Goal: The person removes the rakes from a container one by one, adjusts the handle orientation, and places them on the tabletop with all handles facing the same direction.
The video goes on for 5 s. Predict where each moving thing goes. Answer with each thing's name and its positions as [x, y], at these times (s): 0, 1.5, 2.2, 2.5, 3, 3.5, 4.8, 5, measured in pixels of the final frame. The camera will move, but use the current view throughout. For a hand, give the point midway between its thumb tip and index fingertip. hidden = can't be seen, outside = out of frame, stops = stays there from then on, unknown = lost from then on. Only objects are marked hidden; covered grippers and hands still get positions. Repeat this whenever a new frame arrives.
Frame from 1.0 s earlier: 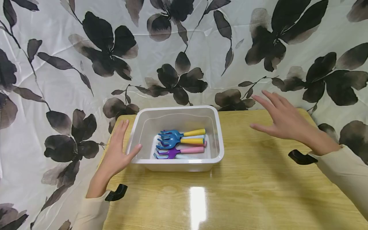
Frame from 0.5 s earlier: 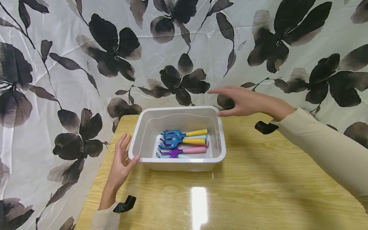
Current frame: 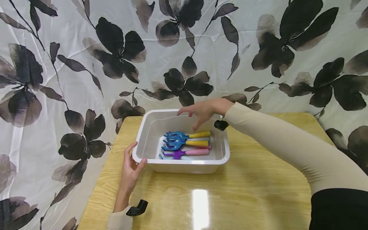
blue toy rake with yellow handle: [186, 143] [185, 140] [184, 125] [195, 106] [242, 88] [273, 105] [288, 124] [288, 124]
right hand: [189, 124] [195, 140] [194, 127] [204, 110] [250, 95] [280, 112] [294, 129] [295, 129]

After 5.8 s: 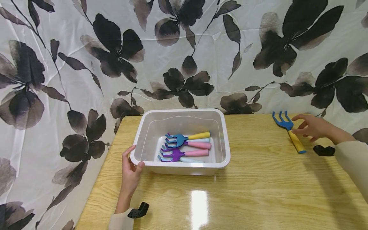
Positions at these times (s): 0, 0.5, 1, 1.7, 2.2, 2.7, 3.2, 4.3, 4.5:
right hand: [298, 127] [283, 109] [251, 100] [205, 112] [187, 135] [191, 141] [198, 140] [195, 139] [191, 138]

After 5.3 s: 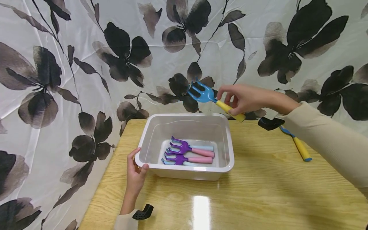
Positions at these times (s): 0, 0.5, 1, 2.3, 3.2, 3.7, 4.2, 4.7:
blue toy rake with yellow handle: [217, 102] [257, 105] [274, 121] [277, 135] stops
right hand: [229, 108] [266, 111] [280, 127] [284, 140] [272, 118] [233, 110] [194, 130] [190, 153]

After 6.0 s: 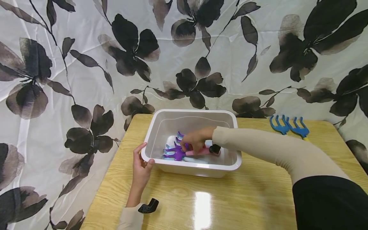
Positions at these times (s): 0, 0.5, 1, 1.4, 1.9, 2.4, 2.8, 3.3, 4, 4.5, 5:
purple toy rake with pink handle: [186, 153] [184, 148] [189, 128] [214, 107] [252, 101] [266, 112] [268, 129] [268, 134] stops
right hand: [195, 154] [194, 149] [200, 132] [224, 112] [261, 106] [274, 117] [273, 132] [274, 137] [274, 139] [273, 128] [249, 108]

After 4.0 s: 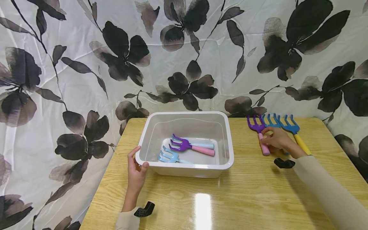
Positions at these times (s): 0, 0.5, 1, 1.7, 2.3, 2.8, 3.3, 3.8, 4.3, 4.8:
purple toy rake with pink handle: [192, 148] [192, 148] [192, 148] [192, 148] [192, 148] [192, 148] [191, 150] [187, 146] [185, 146] [179, 141]
right hand: [266, 138] [264, 127] [238, 109] [201, 117] [186, 140] [192, 147] [195, 153] [193, 147] [191, 147] [185, 142]

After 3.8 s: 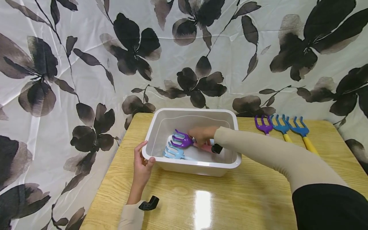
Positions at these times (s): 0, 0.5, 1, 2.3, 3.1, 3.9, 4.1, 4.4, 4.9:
purple toy rake with pink handle: [194, 144] [191, 144] [187, 138] [280, 118] [326, 171] [329, 187] stops
right hand: [200, 144] [198, 144] [193, 139] [287, 123] [332, 176] [335, 191] [333, 190] stops

